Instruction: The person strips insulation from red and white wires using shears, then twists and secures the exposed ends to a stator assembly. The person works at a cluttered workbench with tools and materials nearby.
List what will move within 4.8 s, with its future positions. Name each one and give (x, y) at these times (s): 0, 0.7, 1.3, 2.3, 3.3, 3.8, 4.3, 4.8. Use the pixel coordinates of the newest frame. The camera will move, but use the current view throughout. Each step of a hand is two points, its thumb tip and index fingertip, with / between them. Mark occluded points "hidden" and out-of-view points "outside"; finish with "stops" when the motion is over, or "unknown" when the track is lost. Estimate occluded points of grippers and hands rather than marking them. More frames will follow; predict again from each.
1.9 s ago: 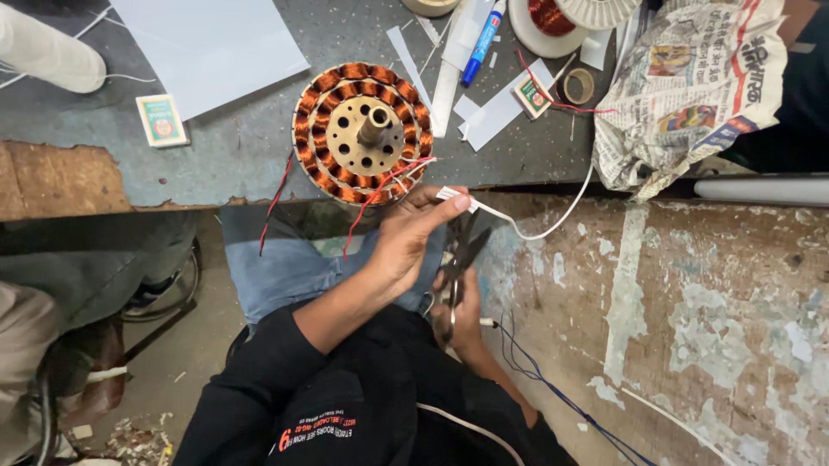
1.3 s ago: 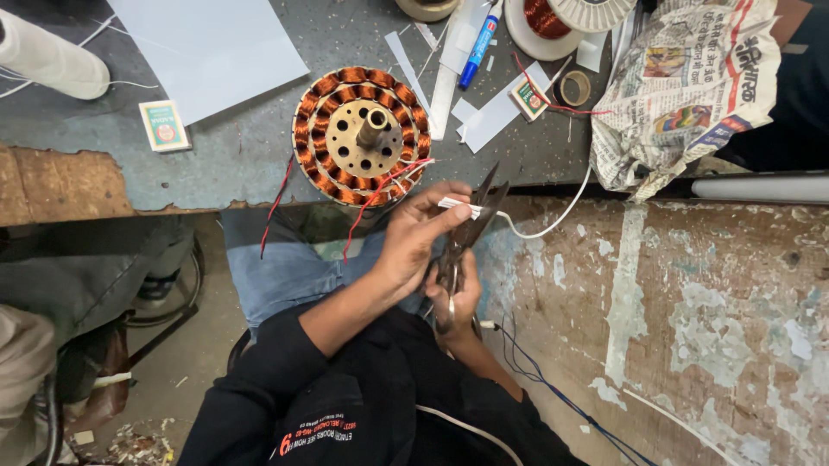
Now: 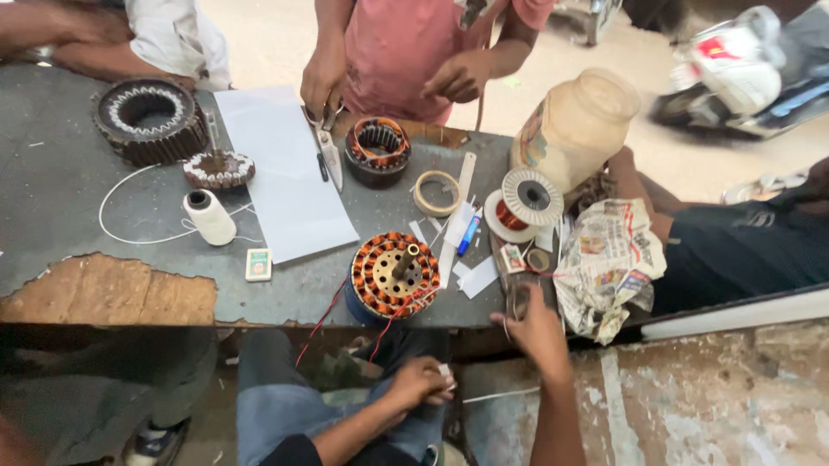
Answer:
large metal shears: (513, 290) (496, 267) stops
short white sleeve piece: (447, 375) (456, 366) hidden hidden (489, 350) (483, 360) (488, 352) (487, 305)
bunch of short white sleeve pieces: (446, 371) (456, 362) (450, 293) stops
red lead wire: (381, 338) (381, 338) (385, 333) (419, 310) (456, 352) (445, 360) (458, 346) (517, 308)
left hand: (462, 370)/(462, 368) (454, 384)/(450, 340) (368, 361)/(361, 340) (434, 354)/(433, 339) (449, 355)/(444, 342) (447, 369)/(437, 332) (454, 358)/(451, 319) (459, 316)/(470, 294)
right hand: (494, 315)/(521, 287) (459, 364)/(458, 356) (448, 303)/(456, 292) (429, 340)/(425, 335) (483, 355)/(497, 337) (476, 364)/(491, 351) (478, 354)/(495, 348) (565, 305)/(549, 300)

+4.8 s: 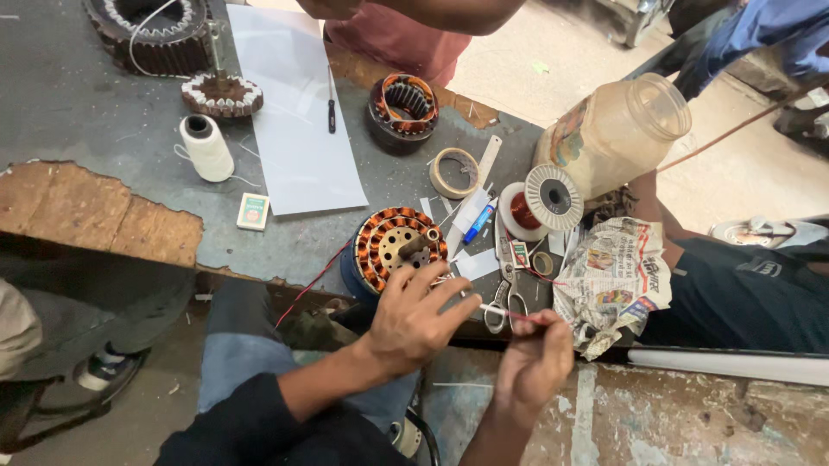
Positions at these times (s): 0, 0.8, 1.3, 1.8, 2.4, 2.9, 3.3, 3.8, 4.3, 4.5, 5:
short white sleeve piece: (490, 308) hidden hidden hidden hidden hidden hidden hidden (448, 286) stops
red lead wire: (518, 316) (453, 304) (467, 287) (466, 284) (464, 283) (461, 283) (467, 284) (462, 284) (475, 295) (473, 303) (451, 298)
left hand: (458, 313)/(474, 294) (443, 292)/(444, 275) (449, 291)/(450, 277) (451, 290)/(451, 278) (450, 291)/(453, 278) (447, 290)/(451, 265) (443, 287)/(451, 266) (441, 288)/(444, 261) (436, 310)/(425, 254) (422, 304)/(417, 261) (417, 303)/(410, 271)
right hand: (564, 320)/(548, 311) (464, 325)/(473, 315) (489, 293)/(496, 283) (480, 285)/(487, 277) (474, 282)/(475, 279) (464, 288)/(468, 279) (476, 289)/(480, 278) (462, 288)/(470, 279) (484, 336)/(490, 293) (502, 326)/(504, 312) (462, 294)/(466, 285)

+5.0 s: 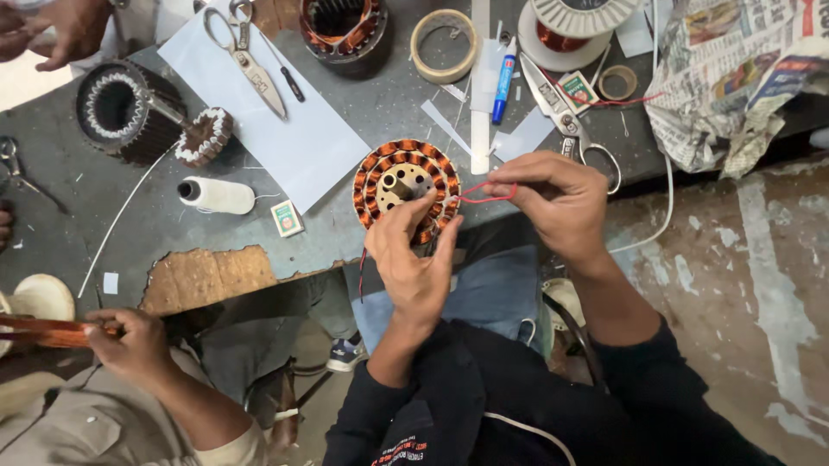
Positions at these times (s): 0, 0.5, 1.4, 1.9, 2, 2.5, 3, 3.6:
short white sleeve piece: (477, 186) (472, 184) (469, 186) (471, 161) (472, 162) (471, 164) (468, 163) (475, 165)
red lead wire: (492, 198) (480, 196) (483, 186) (493, 144) (495, 141) (490, 148) (486, 149) (497, 147)
left hand: (459, 222)/(424, 200) (458, 223)/(426, 198) (403, 188)/(396, 164) (416, 186)/(394, 158) (418, 196)/(405, 175) (419, 207)/(429, 185) (408, 220)/(413, 195) (388, 225)/(392, 201)
right hand: (504, 186)/(501, 176) (481, 187)/(478, 177) (477, 194)/(477, 188) (479, 158)/(478, 153) (476, 160)/(478, 154) (479, 165)/(479, 146) (469, 177)/(481, 148) (488, 162)/(493, 145)

